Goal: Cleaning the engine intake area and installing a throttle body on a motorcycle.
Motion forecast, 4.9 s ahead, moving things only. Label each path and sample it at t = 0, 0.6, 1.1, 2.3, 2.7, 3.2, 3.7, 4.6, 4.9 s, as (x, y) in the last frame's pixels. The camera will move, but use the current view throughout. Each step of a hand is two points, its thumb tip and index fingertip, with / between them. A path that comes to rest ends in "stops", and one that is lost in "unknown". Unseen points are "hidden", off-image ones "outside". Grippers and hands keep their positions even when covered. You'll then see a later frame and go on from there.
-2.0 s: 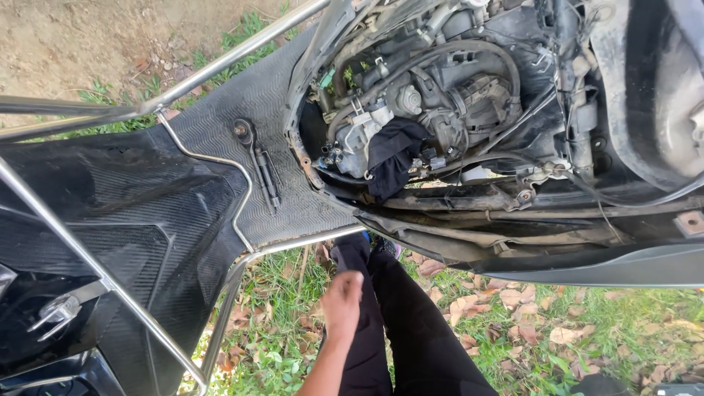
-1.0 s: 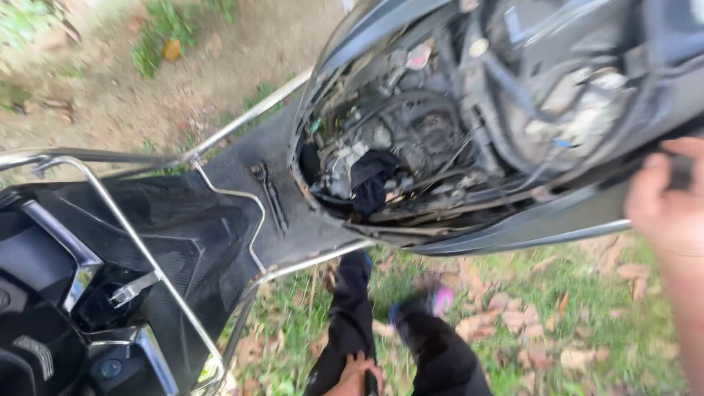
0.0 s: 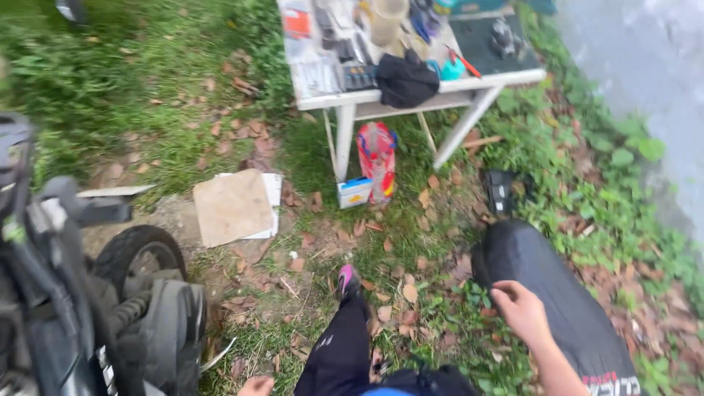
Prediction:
silver metal throttle body: (504, 38) (504, 38) (504, 38) (506, 48) (503, 58) (498, 61) (496, 65) (503, 51) (501, 37)
small dark flange gasket: hidden hidden (468, 30) (468, 30) (468, 30) (460, 43) (464, 31) (475, 69) (407, 210)
left hand: (286, 352)/(279, 365) (392, 211)/(387, 213) (453, 125)/(447, 123) (443, 141)/(431, 145) (476, 38)/(470, 36) (466, 46)/(452, 42) (473, 34)/(458, 34) (472, 73)/(461, 75) (406, 211)/(393, 217)
right hand: (496, 293)/(494, 290) (549, 227)/(548, 226) (534, 46)/(540, 41) (503, 57)/(515, 45) (500, 74)/(513, 53) (498, 77)/(509, 57) (497, 80)/(507, 60) (506, 64)/(512, 53) (500, 60)/(509, 44)

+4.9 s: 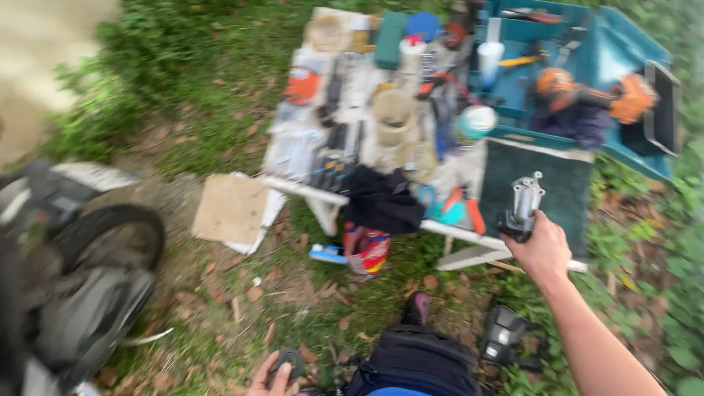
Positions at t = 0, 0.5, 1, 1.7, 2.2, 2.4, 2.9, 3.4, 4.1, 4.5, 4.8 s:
silver metal throttle body: (523, 209) outside outside outside outside outside outside outside outside outside outside
small dark flange gasket: (288, 364) outside outside outside outside outside stops
left hand: (287, 364)/(280, 356) outside outside outside outside outside outside outside outside outside outside
right hand: (501, 242)/(527, 225) outside/(158, 388) outside outside outside outside outside outside outside outside outside

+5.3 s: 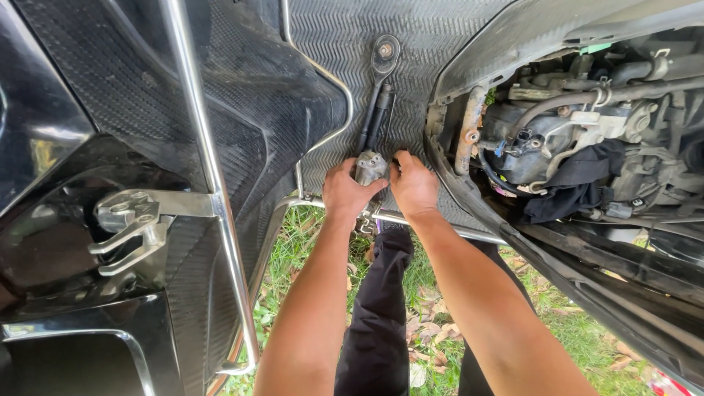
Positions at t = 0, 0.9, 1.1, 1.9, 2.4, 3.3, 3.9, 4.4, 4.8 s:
silver metal throttle body: (370, 187) (365, 183) (365, 180) (367, 208) (389, 257) (410, 277) (419, 276) (426, 288) (431, 290)
small black rubber seal ring: hidden hidden hidden (452, 252) (450, 277) (437, 267) (429, 261) (428, 259) (433, 256)
left hand: (382, 185)/(356, 165) (375, 200)/(347, 168) (376, 193)/(355, 170) (380, 212)/(359, 202) (415, 273)/(384, 251) (433, 292)/(411, 270) (439, 295)/(404, 269) (453, 311)/(421, 283) (459, 313)/(425, 297)
right hand: (393, 165)/(397, 156) (377, 178)/(383, 173) (372, 168)/(379, 163) (452, 244)/(452, 240) (458, 280)/(453, 270) (433, 269)/(441, 258) (429, 267)/(450, 250) (451, 267)/(433, 237) (441, 260)/(438, 237)

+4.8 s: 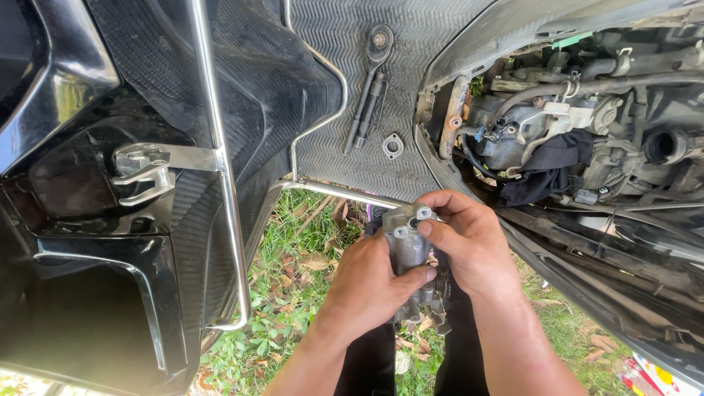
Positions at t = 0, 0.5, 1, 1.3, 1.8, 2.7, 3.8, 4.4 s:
silver metal throttle body: (410, 253) (410, 250) (406, 247) (407, 246) (403, 236) (393, 204) (375, 151) (374, 145)
left hand: (434, 274)/(405, 261) (435, 270)/(407, 257) (430, 267)/(404, 251) (430, 268)/(402, 244) (417, 261)/(381, 231) (423, 214)/(394, 198) (384, 163)/(366, 145) (379, 161)/(357, 137)
right hand: (420, 225)/(419, 206) (429, 222)/(419, 200) (417, 224)/(416, 202) (419, 221)/(415, 204) (429, 229)/(411, 198) (422, 224)/(426, 189) (402, 271)/(401, 260) (410, 275)/(408, 265)

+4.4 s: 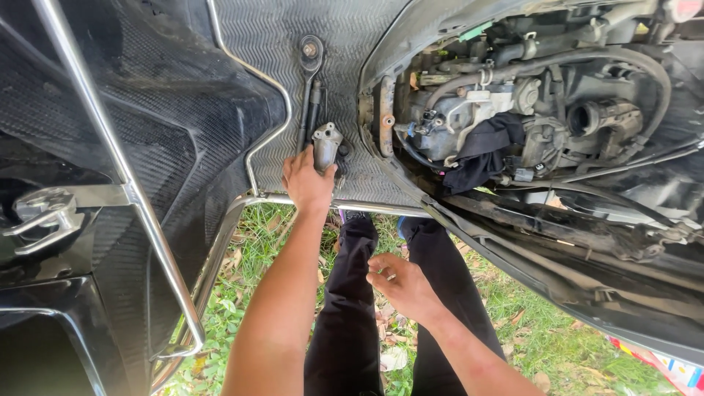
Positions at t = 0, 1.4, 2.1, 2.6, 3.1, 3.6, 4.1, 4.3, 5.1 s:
black cloth rag: (484, 151) (484, 151) (484, 130) (479, 146) (555, 202) (369, 306) (401, 259) (410, 283) (424, 325)
left hand: (334, 169)/(310, 149) (417, 193)/(413, 184) (369, 247)/(369, 244) (351, 226)/(353, 223) (385, 239)/(389, 226) (360, 285)/(373, 279) (379, 269)/(354, 255) (390, 293)/(386, 260) (389, 314)/(402, 290)
right hand: (371, 277)/(369, 267) (449, 328)/(462, 347) (478, 149)/(497, 144) (505, 156)/(509, 161) (562, 224)/(587, 247) (360, 330)/(370, 301) (428, 306)/(433, 309) (439, 320)/(447, 320) (478, 296)/(480, 295)

